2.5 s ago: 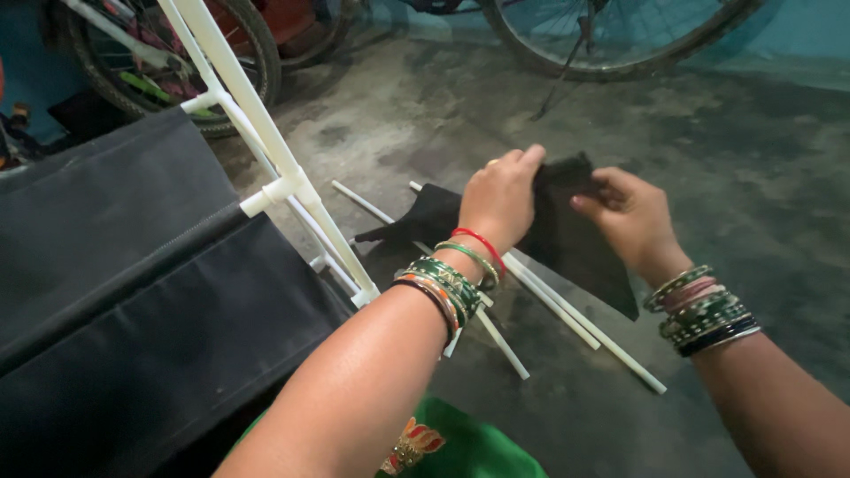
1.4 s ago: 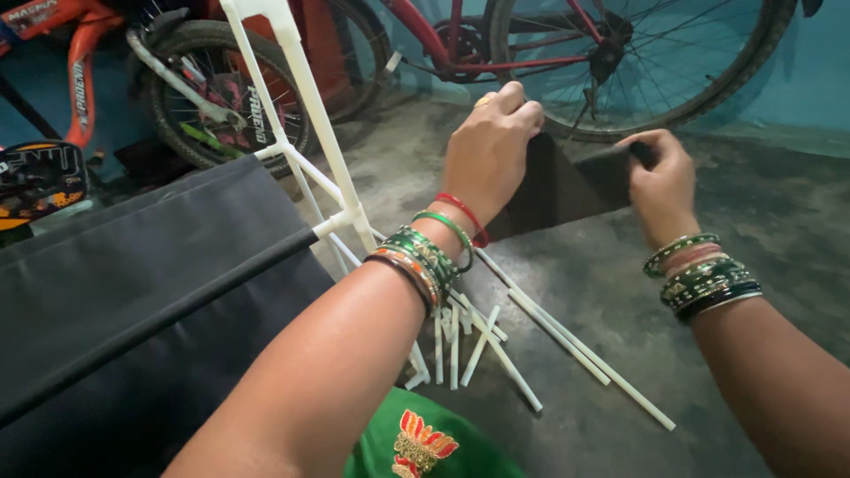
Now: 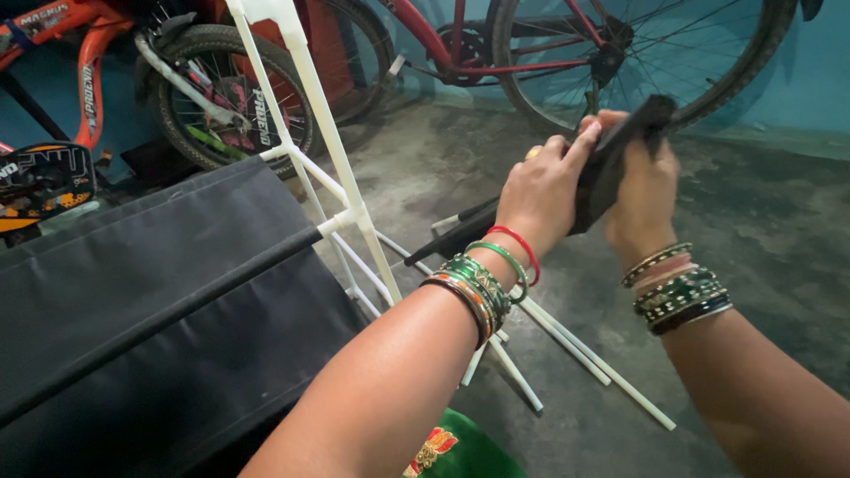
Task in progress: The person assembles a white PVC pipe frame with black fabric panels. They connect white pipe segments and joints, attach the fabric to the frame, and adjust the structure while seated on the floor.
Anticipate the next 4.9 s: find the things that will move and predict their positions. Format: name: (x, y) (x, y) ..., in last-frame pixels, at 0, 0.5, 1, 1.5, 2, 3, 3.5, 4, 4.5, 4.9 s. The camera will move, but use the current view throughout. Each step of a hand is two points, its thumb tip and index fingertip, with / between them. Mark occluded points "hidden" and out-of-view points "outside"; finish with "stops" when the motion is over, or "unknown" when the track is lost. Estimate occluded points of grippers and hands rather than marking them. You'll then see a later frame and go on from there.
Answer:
black fabric panel: (584, 186) (587, 172) (588, 156) (590, 186) (599, 190) (591, 212) (671, 181) (702, 210) (698, 200) (682, 176)
long white PVC pipe: hidden hidden hidden hidden (495, 228) (489, 240) (483, 235) (476, 241) (472, 247) (470, 262)
left hand: (570, 180)/(584, 131) (579, 175)/(589, 139) (588, 167)/(582, 137) (585, 235)/(571, 141) (548, 201)/(555, 183) (562, 236)/(561, 191) (570, 214)/(577, 183) (557, 219)/(565, 199) (556, 218)/(562, 201) (519, 266)/(509, 217)
right hand: (631, 123)/(608, 110) (594, 159)/(599, 128) (655, 144)/(629, 90) (611, 154)/(595, 141) (584, 211)/(614, 181) (651, 172)/(621, 171) (620, 187)/(606, 182) (581, 206)/(615, 174) (578, 202)/(566, 201) (666, 181)/(638, 167)

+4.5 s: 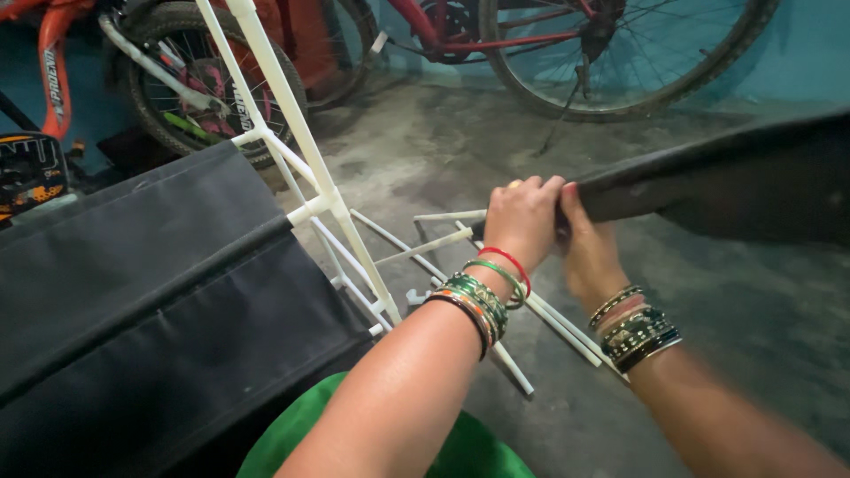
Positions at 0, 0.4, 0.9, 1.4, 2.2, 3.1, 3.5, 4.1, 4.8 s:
black fabric panel: (697, 183) (680, 159) (642, 200) (741, 250) (656, 258) stops
long white PVC pipe: hidden hidden (477, 267) (500, 223) (495, 260) (477, 275) (482, 273) hidden hidden
long white PVC pipe: (465, 234) (463, 249) (451, 260) (471, 249) (462, 253) (471, 279) (473, 275) hidden hidden
left hand: (550, 203)/(557, 186) (513, 252)/(503, 202) (497, 247)/(499, 240) (482, 240)/(482, 236) (515, 265)/(516, 265) (482, 285)/(484, 284) (479, 285)/(480, 283) (473, 246)/(477, 234) (260, 269)/(250, 218)
right hand: (573, 187)/(561, 185) (663, 163)/(635, 149) (717, 205)/(685, 184) (809, 251)/(769, 232) (542, 297)/(555, 272) (536, 332)/(545, 318) (540, 333)/(548, 310) (463, 273)/(458, 240) (353, 225)/(357, 198)

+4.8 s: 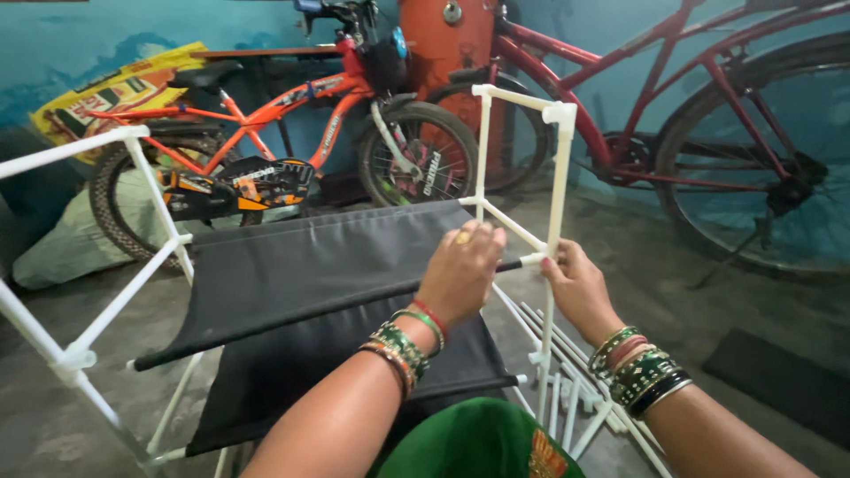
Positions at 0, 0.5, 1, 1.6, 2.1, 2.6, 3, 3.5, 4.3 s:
short white pipe with corner connector: (560, 179) (560, 179) (560, 179) (539, 174) (534, 174) (532, 183) (525, 187) stops
left hand: (496, 263)/(503, 230) (473, 261)/(459, 255) (473, 259)/(464, 254) (521, 248)/(527, 237) (513, 246)/(516, 243) (513, 245)/(519, 237) (518, 244)/(525, 231) (507, 246)/(513, 240) (518, 245)/(522, 232)
right hand: (545, 259)/(550, 242) (541, 237)/(535, 229) (536, 229)/(538, 219) (533, 179)/(525, 198) (520, 167)/(521, 193) (523, 170)/(527, 186) (512, 169)/(534, 199) (509, 165)/(514, 190) (511, 167)/(535, 195)

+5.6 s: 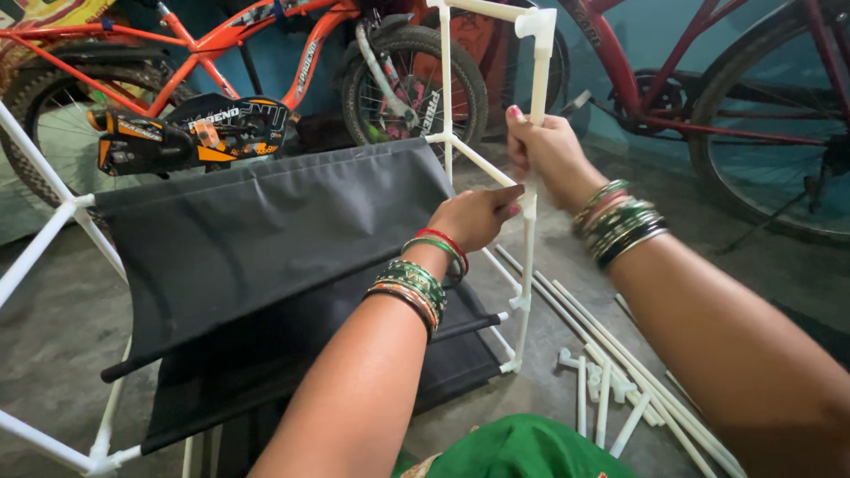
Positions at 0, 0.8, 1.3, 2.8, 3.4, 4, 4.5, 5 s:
short white pipe with corner connector: (538, 106) (537, 106) (540, 105) (576, 89) (605, 79) (613, 47) outside outside
short white PVC crossbar: (485, 8) (485, 8) (485, 8) (500, 4) (523, 5) (518, 1) (505, 24) (513, 11)
left hand: (517, 207)/(524, 187) (514, 205)/(524, 188) (519, 210)/(527, 190) (504, 219)/(522, 191) (493, 71)/outside (561, 76)/(577, 14) (561, 25)/outside outside/(537, 17)
right hand: (511, 111)/(521, 148) (520, 95)/(520, 133) (512, 108)/(530, 145) (556, 99)/(569, 112) (599, 109)/(614, 107) (647, 6)/(635, 30) outside (556, 4)/(533, 24)

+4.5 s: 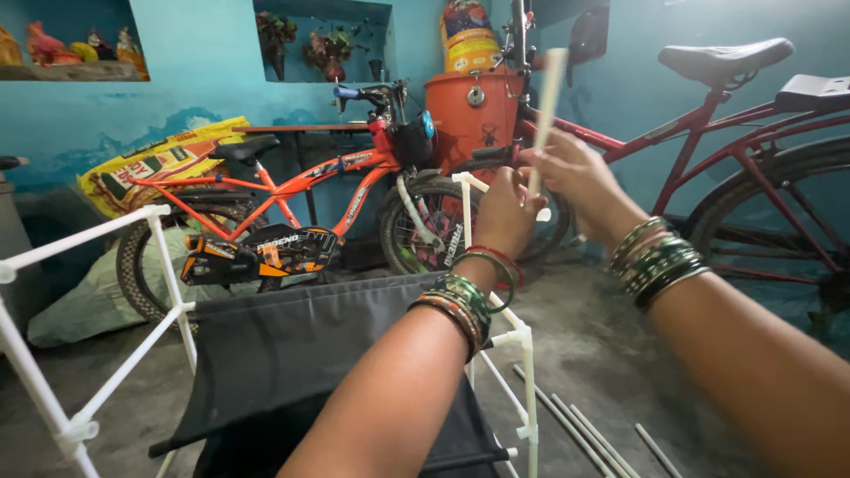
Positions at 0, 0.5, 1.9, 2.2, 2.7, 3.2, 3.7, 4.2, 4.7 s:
short white pipe with corner connector: (545, 126) (471, 167) (603, 215) (603, 218) (498, 157) (506, 216) (543, 259) (564, 199) (624, 184)
short white PVC crossbar: (498, 194) (503, 187) (507, 187) (504, 188) (503, 188) (514, 185) (513, 180) (514, 180) (517, 196)
left hand: (538, 194)/(522, 176) (521, 179)/(520, 189) (521, 176)/(533, 181) (546, 194)/(545, 190) (511, 202)/(506, 186) (465, 197)/(447, 176) (507, 241)/(494, 246) (520, 211)/(504, 216) (559, 207)/(558, 206)
right hand: (535, 154)/(534, 133) (534, 180)/(520, 192) (550, 221)/(541, 192) (559, 204)/(554, 212) (543, 214)/(531, 199) (555, 221)/(536, 205) (543, 220)/(554, 187) (561, 209)/(547, 176) (608, 197)/(645, 152)

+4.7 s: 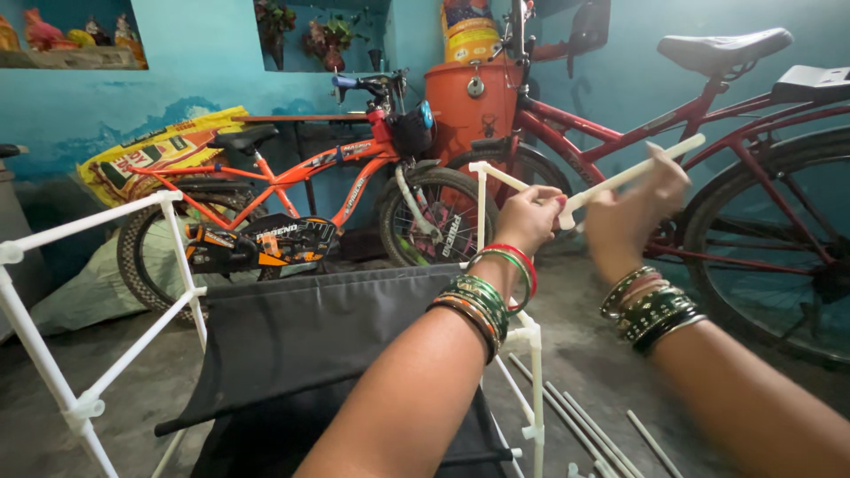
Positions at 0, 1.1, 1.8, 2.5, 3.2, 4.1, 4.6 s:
short white pipe with corner connector: (631, 174) (549, 227) (642, 205) (630, 143) (528, 236) (643, 179) (640, 195)
short white PVC crossbar: (521, 186) (543, 179) (529, 184) (520, 185) (532, 188) (520, 178) (522, 190)
left hand: (564, 198)/(563, 196) (550, 216)/(560, 212) (551, 200)/(541, 194) (551, 199)/(558, 196) (522, 221)/(546, 218) (542, 190)/(552, 196) (547, 195)/(559, 207)
right hand: (615, 188)/(654, 142) (595, 212)/(581, 194) (597, 212)/(573, 195) (565, 199)/(567, 195) (576, 221)/(562, 196) (581, 230)/(555, 192) (577, 200)/(644, 170)

